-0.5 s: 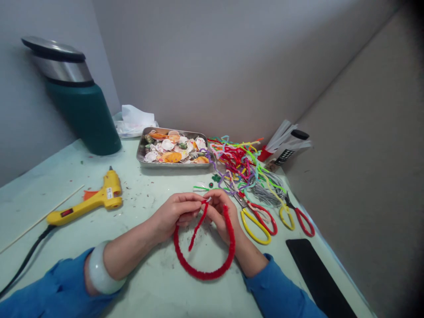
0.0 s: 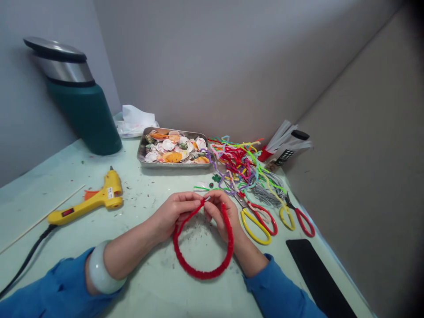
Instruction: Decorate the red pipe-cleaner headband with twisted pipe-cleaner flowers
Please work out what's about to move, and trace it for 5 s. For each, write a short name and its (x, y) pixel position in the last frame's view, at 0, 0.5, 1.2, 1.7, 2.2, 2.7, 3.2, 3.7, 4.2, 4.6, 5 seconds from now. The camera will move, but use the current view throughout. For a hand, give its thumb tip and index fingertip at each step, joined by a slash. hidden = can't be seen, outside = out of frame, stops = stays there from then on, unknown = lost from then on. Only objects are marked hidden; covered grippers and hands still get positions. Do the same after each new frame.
red pipe-cleaner headband: (204, 276) (205, 275) (202, 280) (205, 271) (203, 267) (202, 274) (200, 281) (200, 284) (200, 283) (198, 286) (200, 283)
left hand: (204, 203)/(206, 205) (208, 205)/(207, 205) (205, 196)/(194, 211) (204, 198)/(201, 204) (203, 196)/(203, 199) (203, 197)/(202, 200) (203, 198)/(201, 203) (206, 203)/(207, 206) (207, 201)/(204, 208) (204, 197)/(197, 210) (203, 196)/(197, 208)

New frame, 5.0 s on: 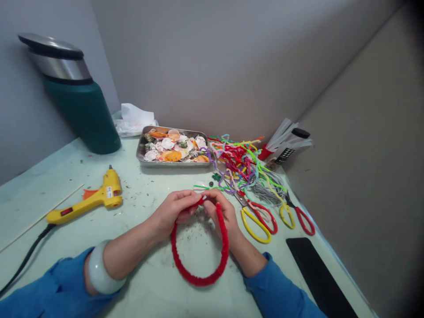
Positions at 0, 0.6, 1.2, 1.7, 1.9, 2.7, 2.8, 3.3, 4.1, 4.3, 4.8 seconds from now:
red pipe-cleaner headband: (200, 282) (202, 266) (200, 273) (200, 280) (200, 282) (198, 283) (198, 283) (198, 285) (201, 277) (201, 272) (202, 268)
left hand: (203, 195)/(197, 207) (202, 194)/(202, 198) (201, 194)/(202, 200) (205, 200)/(207, 205) (205, 202)/(206, 206) (205, 196)/(195, 211) (205, 197)/(195, 211) (206, 197)/(195, 210) (203, 195)/(198, 203) (203, 196)/(205, 193) (203, 195)/(204, 196)
right hand: (207, 202)/(202, 197) (206, 202)/(206, 208) (205, 204)/(207, 199) (204, 204)/(207, 199) (205, 204)/(207, 199) (206, 204)/(206, 203) (206, 205)/(207, 203) (208, 203)/(207, 204) (208, 200)/(206, 200) (207, 201)/(205, 200) (209, 201)/(205, 207)

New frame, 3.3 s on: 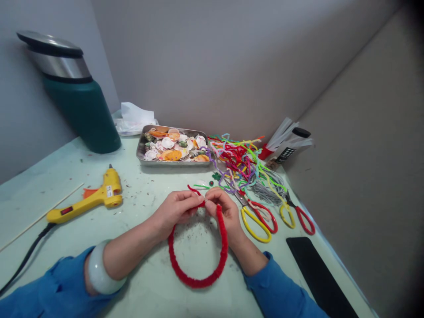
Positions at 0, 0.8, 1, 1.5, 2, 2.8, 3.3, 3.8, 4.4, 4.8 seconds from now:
red pipe-cleaner headband: (198, 284) (201, 276) (201, 271) (202, 267) (202, 267) (198, 278) (196, 286) (193, 290) (200, 274) (200, 268)
left hand: (206, 197)/(195, 209) (203, 194)/(199, 202) (203, 195)/(205, 193) (203, 194)/(205, 195) (202, 195)/(205, 195) (206, 201)/(206, 204) (208, 197)/(200, 213) (207, 196)/(196, 213) (205, 196)/(202, 203) (204, 195)/(204, 194)
right hand: (208, 203)/(207, 203) (208, 200)/(206, 199) (207, 200)/(205, 199) (209, 200)/(205, 206) (206, 201)/(206, 202) (207, 201)/(210, 197) (205, 203)/(205, 195) (208, 203)/(203, 192) (208, 200)/(205, 200) (209, 200)/(206, 200)

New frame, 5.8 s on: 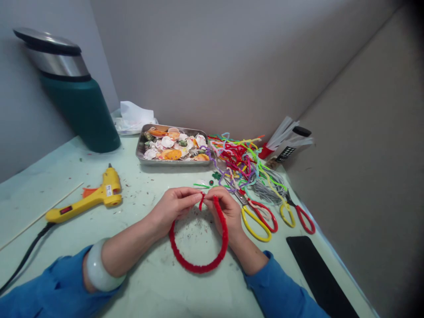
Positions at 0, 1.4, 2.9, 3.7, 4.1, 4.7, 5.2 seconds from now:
red pipe-cleaner headband: (199, 269) (195, 283) (200, 267) (197, 277) (195, 283) stops
left hand: (204, 195)/(204, 198) (205, 194)/(197, 211) (202, 193)/(206, 194) (207, 199)/(208, 201) (209, 203)/(211, 207) (207, 200)/(208, 204) (207, 199)/(207, 205)

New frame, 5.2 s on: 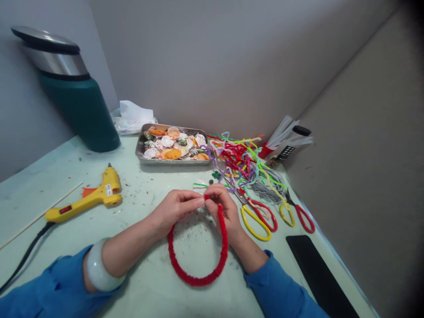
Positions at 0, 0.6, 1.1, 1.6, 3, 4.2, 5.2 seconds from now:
red pipe-cleaner headband: (198, 282) (198, 274) (200, 271) (200, 273) (201, 270) stops
left hand: (207, 199)/(207, 205) (207, 198)/(207, 191) (206, 199)/(210, 192) (207, 200)/(209, 195) (205, 196)/(204, 196) stops
right hand: (208, 201)/(205, 198) (207, 198)/(206, 199) (206, 200)/(199, 195) (207, 200)/(209, 207) (209, 198)/(209, 194) (207, 198)/(207, 196) (207, 199)/(205, 193)

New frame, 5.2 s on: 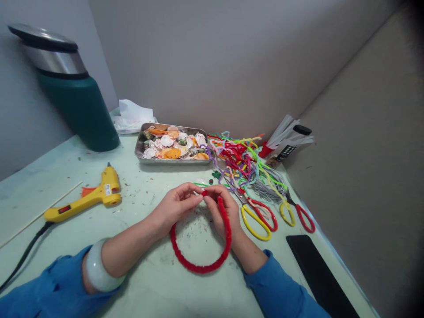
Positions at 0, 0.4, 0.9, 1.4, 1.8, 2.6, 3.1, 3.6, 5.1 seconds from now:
red pipe-cleaner headband: (201, 269) (201, 269) (201, 269) (201, 269) (201, 269) (201, 267) (202, 268) (215, 246) (187, 184)
left hand: (206, 196)/(202, 194) (206, 196)/(204, 192) (206, 196)/(206, 191) (206, 197)/(203, 195) (206, 198)/(203, 198) (206, 195)/(202, 192) (205, 196)/(202, 195) (202, 191)/(204, 196) (190, 181)/(198, 186)
right hand: (207, 198)/(205, 192) (208, 198)/(209, 197) (208, 197)/(208, 197) (208, 198)/(208, 199) (208, 198)/(208, 199) (207, 197)/(206, 194) (206, 198)/(204, 191) (225, 185)/(224, 182) (230, 183)/(225, 189)

